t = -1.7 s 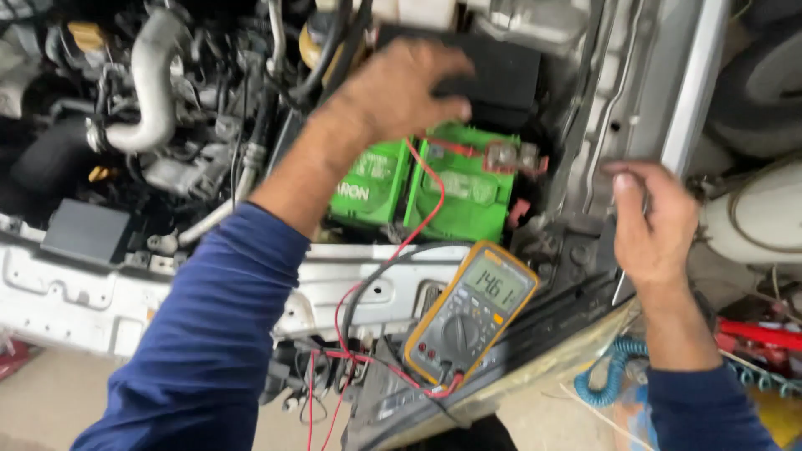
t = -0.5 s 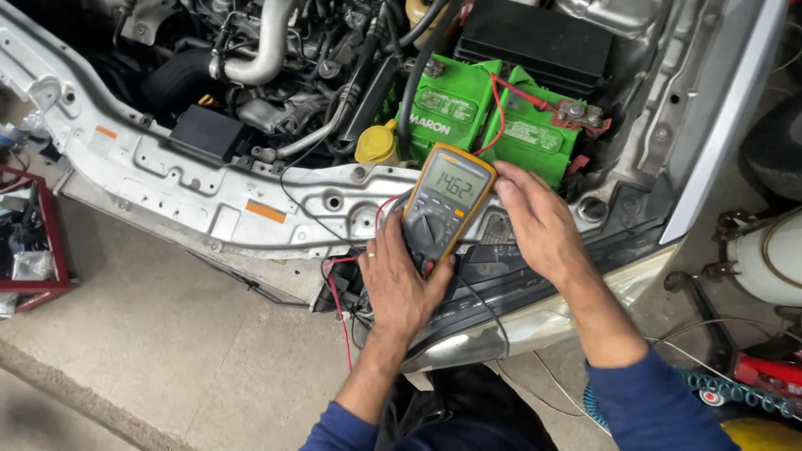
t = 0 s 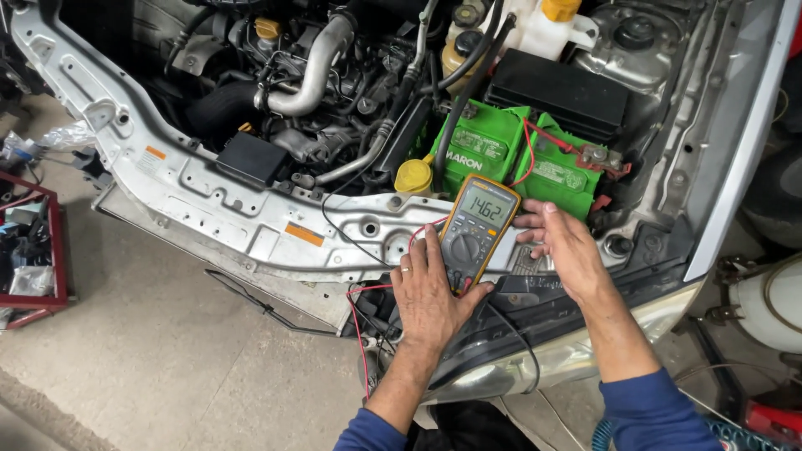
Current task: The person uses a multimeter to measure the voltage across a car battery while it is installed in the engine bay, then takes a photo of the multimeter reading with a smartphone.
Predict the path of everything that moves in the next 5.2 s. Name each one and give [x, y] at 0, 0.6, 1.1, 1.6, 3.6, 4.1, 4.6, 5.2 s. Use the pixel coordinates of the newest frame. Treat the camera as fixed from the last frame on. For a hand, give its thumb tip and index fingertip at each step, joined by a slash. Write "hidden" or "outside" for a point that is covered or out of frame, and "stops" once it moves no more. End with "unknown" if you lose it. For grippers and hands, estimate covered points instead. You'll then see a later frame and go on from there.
yellow and grey digital multimeter: [472, 234] [475, 225] [444, 177] [470, 190] [448, 217] stops
left hand: [492, 291]/[432, 226] [494, 284]/[441, 215] [458, 230]/[415, 167] [475, 237]/[440, 181] unknown
right hand: [551, 204]/[527, 201] [513, 222]/[503, 219] [529, 210]/[507, 204] [559, 249]/[539, 244] unknown

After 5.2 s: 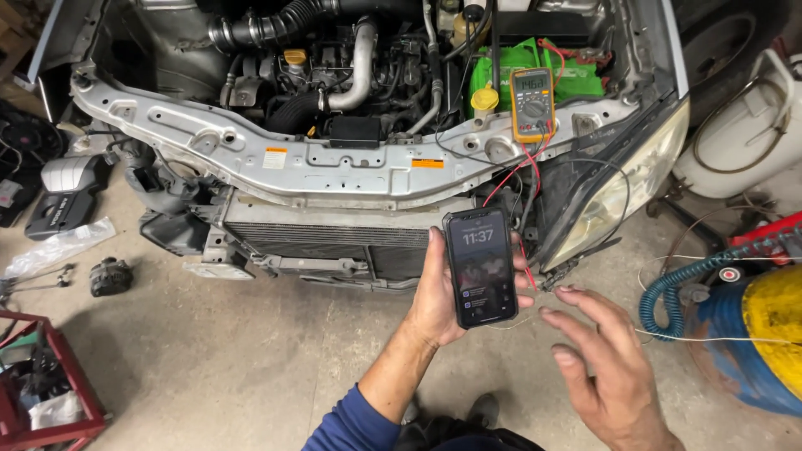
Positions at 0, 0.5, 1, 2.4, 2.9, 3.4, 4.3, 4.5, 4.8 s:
black smartphone: [480, 268] [488, 264] [487, 268] [476, 270] [468, 262] [460, 265] [444, 263] stops
left hand: [432, 232]/[518, 240] [442, 220]/[528, 236] [443, 223]/[529, 241] [434, 226]/[517, 245] [429, 220]/[508, 240] [423, 222]/[493, 235] [407, 224]/[479, 238] stops
right hand: [560, 352]/[546, 314] [529, 372]/[514, 329] [523, 375]/[506, 334] [539, 324]/[533, 278] [516, 338]/[506, 301] [468, 324]/[459, 290] [488, 309]/[482, 278] [470, 305]/[462, 273] [457, 289]/[447, 259]

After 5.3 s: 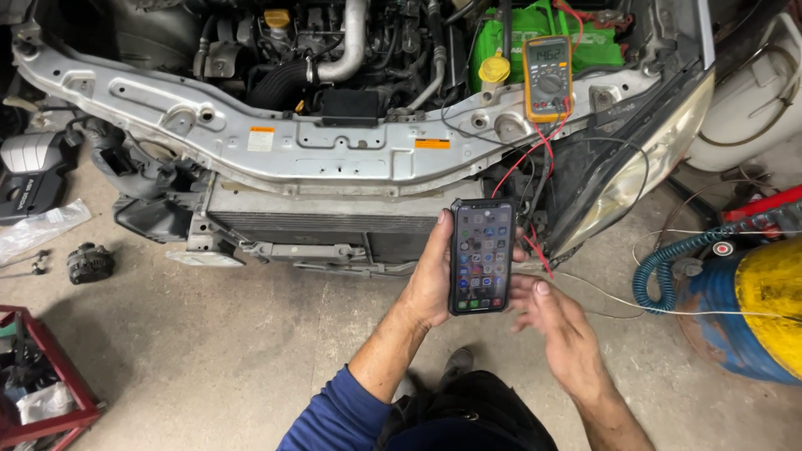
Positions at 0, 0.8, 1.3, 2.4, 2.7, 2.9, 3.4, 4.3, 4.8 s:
black smartphone: [481, 257] [616, 112] [600, 77] [587, 67] [588, 69] [588, 69] [589, 76] [635, 91] [640, 105]
left hand: [443, 214]/[520, 232] [576, 159]/[579, 116] [553, 119]/[561, 77] [538, 108]/[545, 69] [540, 111]/[548, 70] [540, 113]/[548, 72] [543, 120]/[549, 78] [595, 137]/[594, 96] [600, 152]/[599, 110]
right hand: [542, 283]/[510, 277] [652, 125]/[612, 119] [637, 96]/[598, 92] [583, 124]/[582, 89] [584, 125]/[583, 88] [582, 125]/[584, 89] [581, 134]/[584, 98] [626, 148]/[620, 112] [629, 168]/[624, 133]

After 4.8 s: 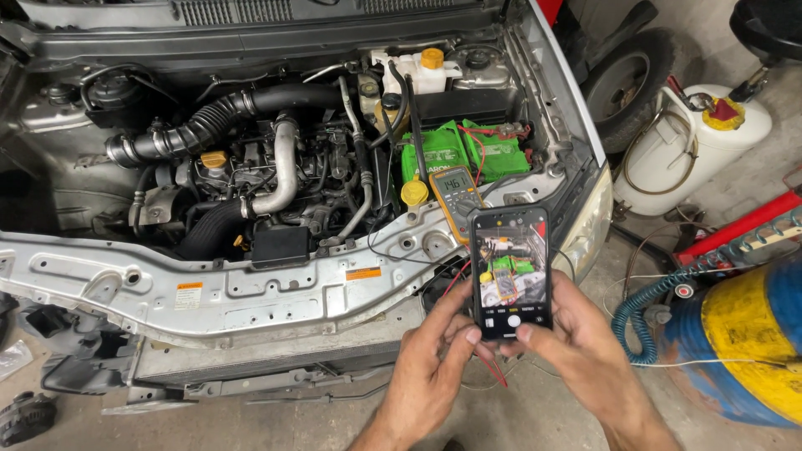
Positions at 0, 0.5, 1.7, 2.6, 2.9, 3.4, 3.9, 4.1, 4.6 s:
black smartphone: [511, 272] [528, 369] [539, 384] [534, 375] [531, 374] [529, 372] [529, 372] [530, 369] [524, 340]
left hand: [476, 333]/[474, 283] [483, 440]/[476, 378] outside/[485, 396] outside/[482, 387] outside/[479, 385] outside/[479, 385] [484, 450]/[481, 383] [485, 446]/[481, 380] [501, 414]/[493, 353]
right hand: [517, 328]/[509, 288] [534, 437]/[522, 380] [534, 448]/[530, 381] [531, 440]/[527, 373] [530, 436]/[526, 368] [528, 437]/[523, 369] [528, 439]/[523, 370] [545, 425]/[523, 370] [575, 357]/[524, 336]

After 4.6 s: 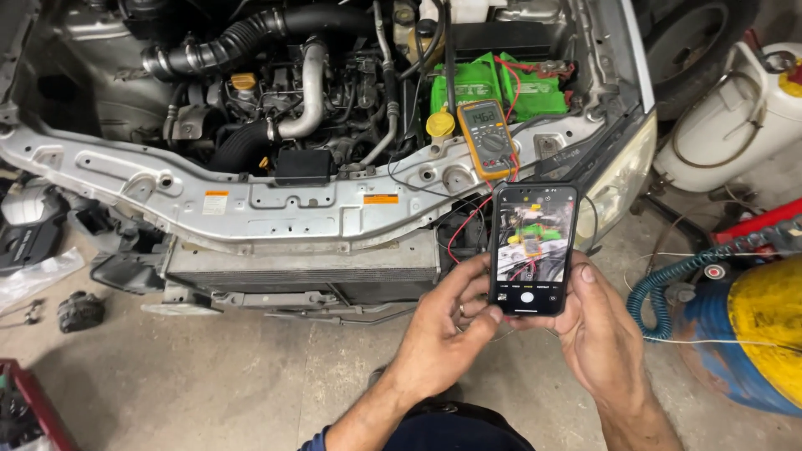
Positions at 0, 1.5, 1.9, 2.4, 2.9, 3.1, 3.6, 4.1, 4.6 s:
black smartphone: [533, 249] [529, 247] [523, 251] [518, 262] [521, 265] [519, 266] [521, 264] [514, 252] [445, 263]
left hand: [499, 312]/[499, 258] [505, 261]/[513, 233] [506, 258]/[496, 256] [486, 252]/[489, 261] [471, 246]/[490, 267] [472, 247]/[490, 265] [476, 247]/[497, 248] [523, 322]/[506, 250] [449, 323]/[434, 262]
right hand: [582, 268]/[533, 252] [554, 267]/[528, 240] [530, 277]/[514, 252] [530, 300]/[510, 266] [531, 299]/[512, 272] [531, 299]/[512, 271] [549, 287]/[517, 265] [561, 261]/[514, 248] [487, 271]/[451, 266]

